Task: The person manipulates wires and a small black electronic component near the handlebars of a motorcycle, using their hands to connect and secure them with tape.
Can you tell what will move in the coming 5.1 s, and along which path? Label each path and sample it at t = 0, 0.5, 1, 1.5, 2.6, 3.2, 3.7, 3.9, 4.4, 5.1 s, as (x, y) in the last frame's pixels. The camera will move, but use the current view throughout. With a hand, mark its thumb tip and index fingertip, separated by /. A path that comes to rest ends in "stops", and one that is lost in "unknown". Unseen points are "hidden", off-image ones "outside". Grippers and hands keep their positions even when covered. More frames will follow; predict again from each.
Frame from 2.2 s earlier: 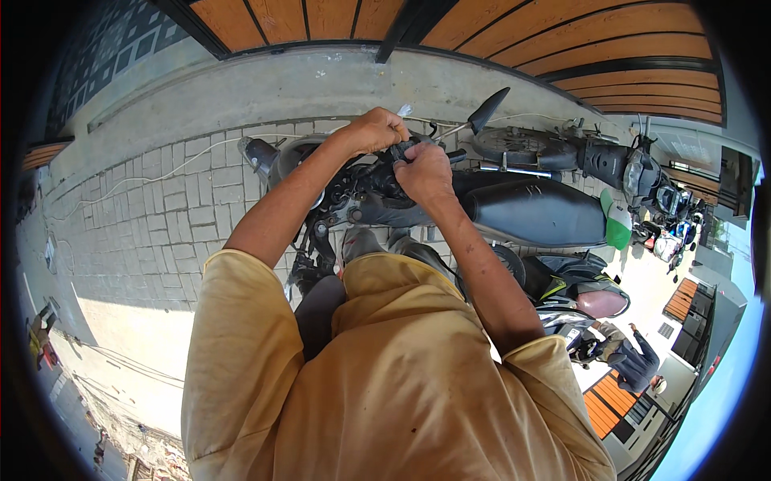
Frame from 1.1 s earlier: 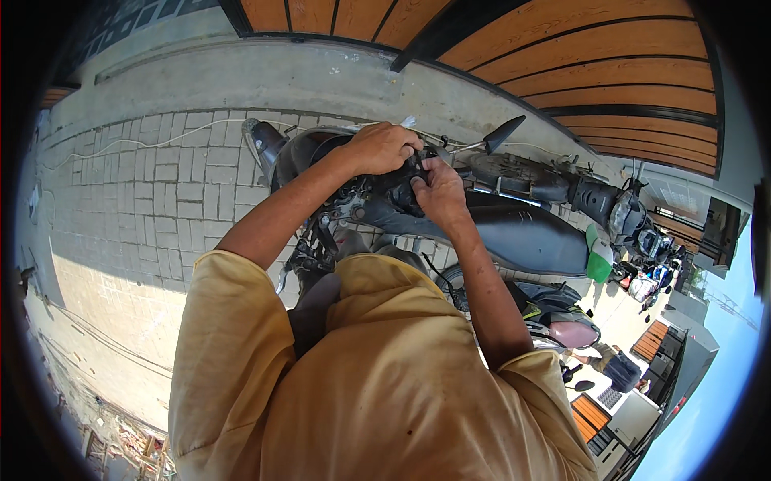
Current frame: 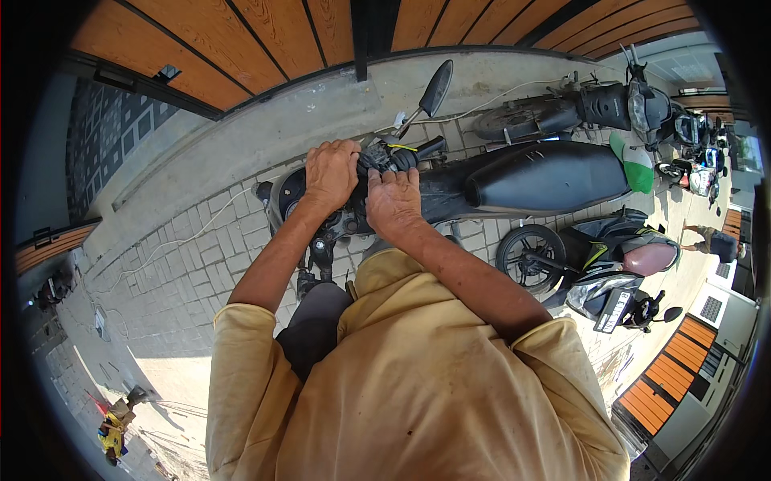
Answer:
black plastic bag: (361, 198) (359, 195) (372, 194) (371, 195) (374, 190) (377, 195) (367, 202) (364, 201) (369, 193) (363, 193)
left hand: (355, 152)/(356, 147) (355, 146)/(359, 144) (363, 145)/(365, 147) (364, 146)/(367, 149) (368, 150)/(368, 147) (375, 150)/(378, 148) (377, 145)/(377, 143) (377, 144)/(376, 142) (377, 142)/(377, 141) (372, 139)/(373, 140)
right hand: (374, 196)/(376, 171) (368, 194)/(376, 168) (373, 165)/(382, 170) (379, 168)/(392, 164) (389, 156)/(392, 161) (389, 170)/(401, 168) (373, 184)/(388, 173) (373, 176)/(387, 161) (375, 167)/(386, 171) (372, 162)/(382, 172)

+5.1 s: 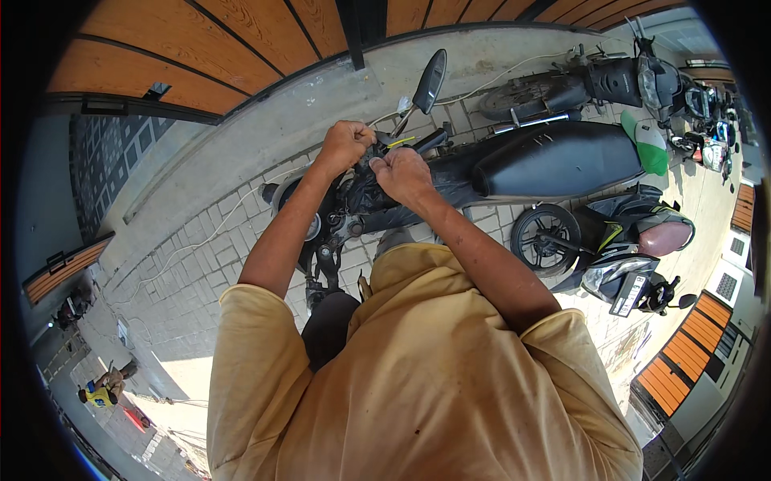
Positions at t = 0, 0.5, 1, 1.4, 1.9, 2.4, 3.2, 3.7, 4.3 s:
black plastic bag: (367, 192) (369, 189) (366, 196) (362, 195) (372, 202) (386, 191) (371, 213) (469, 255) (515, 245)
left hand: (372, 135)/(374, 136) (374, 133)/(367, 122) (376, 140)/(369, 135) (361, 135)/(360, 116) (363, 160)/(357, 121) (367, 159)/(364, 123) (357, 170)/(349, 144) (452, 330)/(441, 336) (493, 299)/(492, 306)
right hand: (372, 162)/(385, 170) (378, 149)/(392, 156) (371, 175)/(378, 146) (380, 171)/(384, 141) (371, 175)/(388, 166) (380, 156)/(388, 166) (378, 200)/(381, 192) (469, 230)/(471, 229) (508, 214)/(508, 215)

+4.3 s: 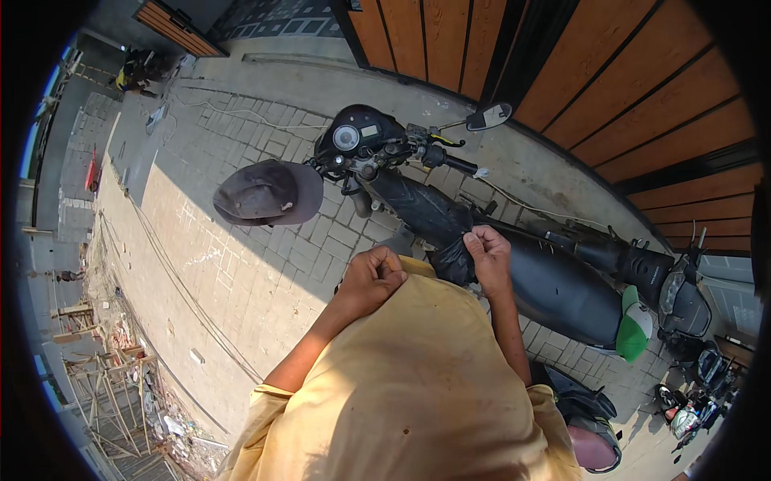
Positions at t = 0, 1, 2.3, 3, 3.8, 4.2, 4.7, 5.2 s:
black plastic bag: (453, 261) (421, 188) (420, 176) (427, 159) (427, 158) (427, 161) (416, 136) (412, 142)
left hand: (402, 269)/(395, 271) (429, 158)/(430, 163) (390, 142)/(393, 146) (446, 119)/(443, 125) (458, 131)/(450, 133) (456, 131)/(452, 135) (458, 136)/(456, 137) (454, 137)/(449, 139)
right hand: (467, 231)/(466, 234) (437, 165)/(443, 157) (467, 162)/(462, 161) (457, 137)/(455, 140) (457, 131)/(458, 129) (465, 136)/(462, 144) (423, 112)/(411, 132) (404, 125)/(409, 146)

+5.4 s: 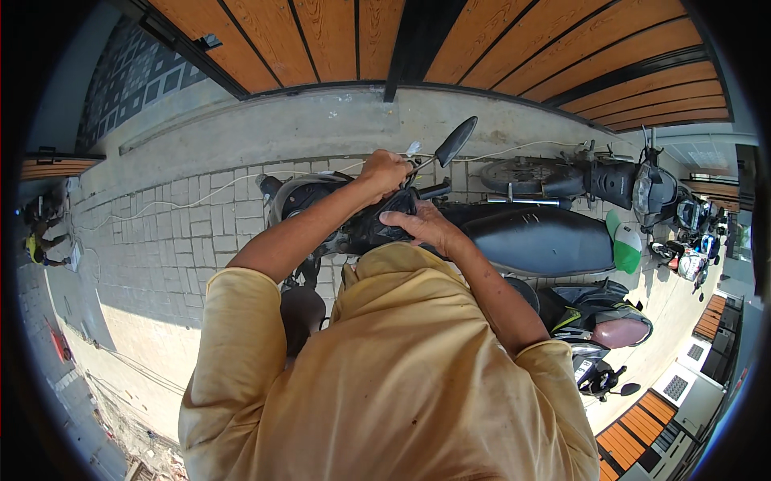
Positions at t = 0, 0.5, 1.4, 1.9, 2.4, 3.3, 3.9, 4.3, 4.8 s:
black plastic bag: (388, 214) (390, 226) (381, 229) (402, 235) (501, 234) (555, 272) (437, 256) (413, 251) (401, 247)
left hand: (411, 163)/(406, 171) (393, 177)/(393, 186) (361, 215)/(362, 216) (392, 242)/(391, 240) (491, 233)/(483, 233) (552, 279)/(551, 269) (407, 251)/(407, 255) (393, 236)/(394, 235) (390, 217)/(392, 216)
right hand: (386, 208)/(393, 206) (398, 190)/(403, 199) (410, 204)/(408, 206) (419, 246)/(420, 242) (506, 250)/(511, 243) (544, 268)/(556, 259) (450, 237)/(450, 235) (413, 226)/(418, 227) (397, 231)/(401, 230)

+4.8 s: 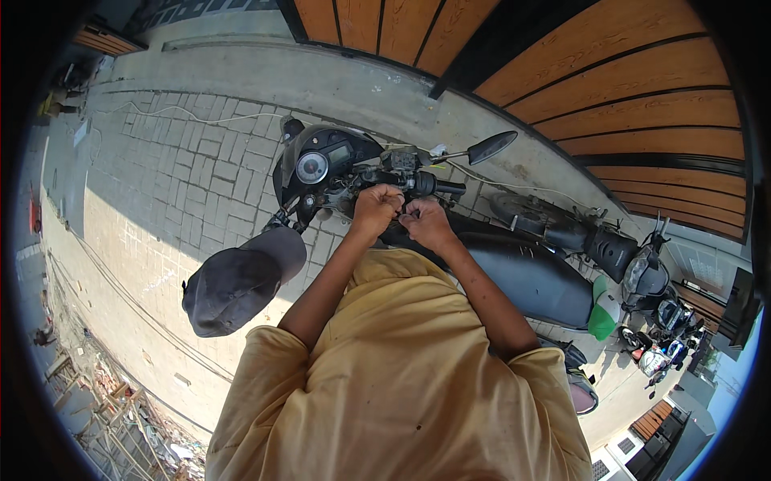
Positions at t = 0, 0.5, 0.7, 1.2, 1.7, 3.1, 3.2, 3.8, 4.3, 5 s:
black plastic bag: (399, 228) (396, 227) (399, 222) (391, 209) (381, 200) (375, 199) (374, 196) (373, 198) (387, 197) (386, 207)
left hand: (400, 196)/(402, 195) (399, 190)/(395, 174) (402, 183)/(397, 167) (407, 149)/(403, 141) (402, 140)/(397, 133) (389, 151)/(397, 131) (390, 150)/(396, 131) (391, 152)/(391, 146) (400, 155)/(401, 149) (381, 173)/(389, 174)
right hand: (401, 213)/(404, 213) (403, 205)/(404, 214) (412, 190)/(410, 201) (409, 166)/(411, 180) (407, 175)/(416, 174) (396, 177)/(407, 171) (393, 176)/(404, 171) (393, 171)/(402, 166) (410, 186)/(416, 190) (406, 220)/(407, 221)

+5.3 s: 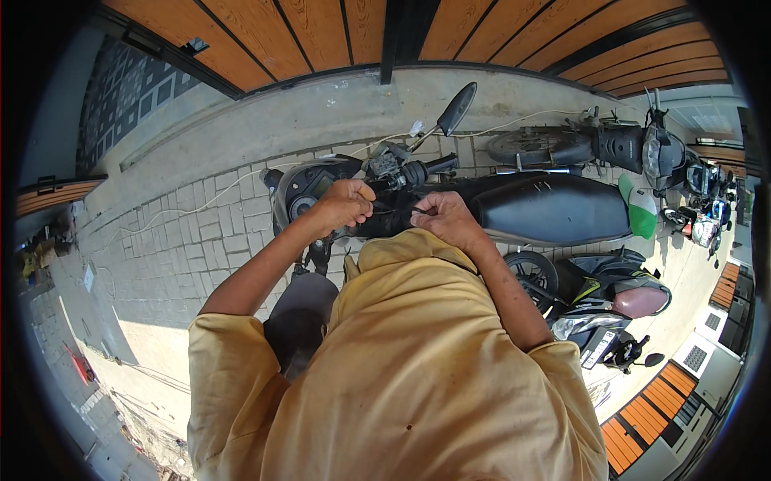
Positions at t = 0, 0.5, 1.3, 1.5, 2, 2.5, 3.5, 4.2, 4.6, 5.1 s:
black plastic bag: (390, 219) (449, 232) (470, 232) (450, 247) (389, 244) (366, 242) hidden (327, 257) (346, 245) (320, 255)
left hand: (369, 203)/(371, 197) (449, 208)/(439, 200) (456, 219)/(446, 211) (424, 224)/(422, 216) (262, 254)/(268, 246) (301, 249)/(309, 249) (309, 244)/(309, 256) (304, 243)/(307, 248) (297, 248)/(295, 248) (299, 249)/(297, 250)
right hand: (413, 219)/(415, 215) (435, 209)/(434, 204) (473, 216)/(468, 216) (433, 218)/(428, 218) (347, 229)/(351, 226) (323, 236)/(329, 232) (317, 245)/(324, 243) (315, 240)/(320, 238) (336, 223)/(333, 219) (297, 227)/(289, 221)

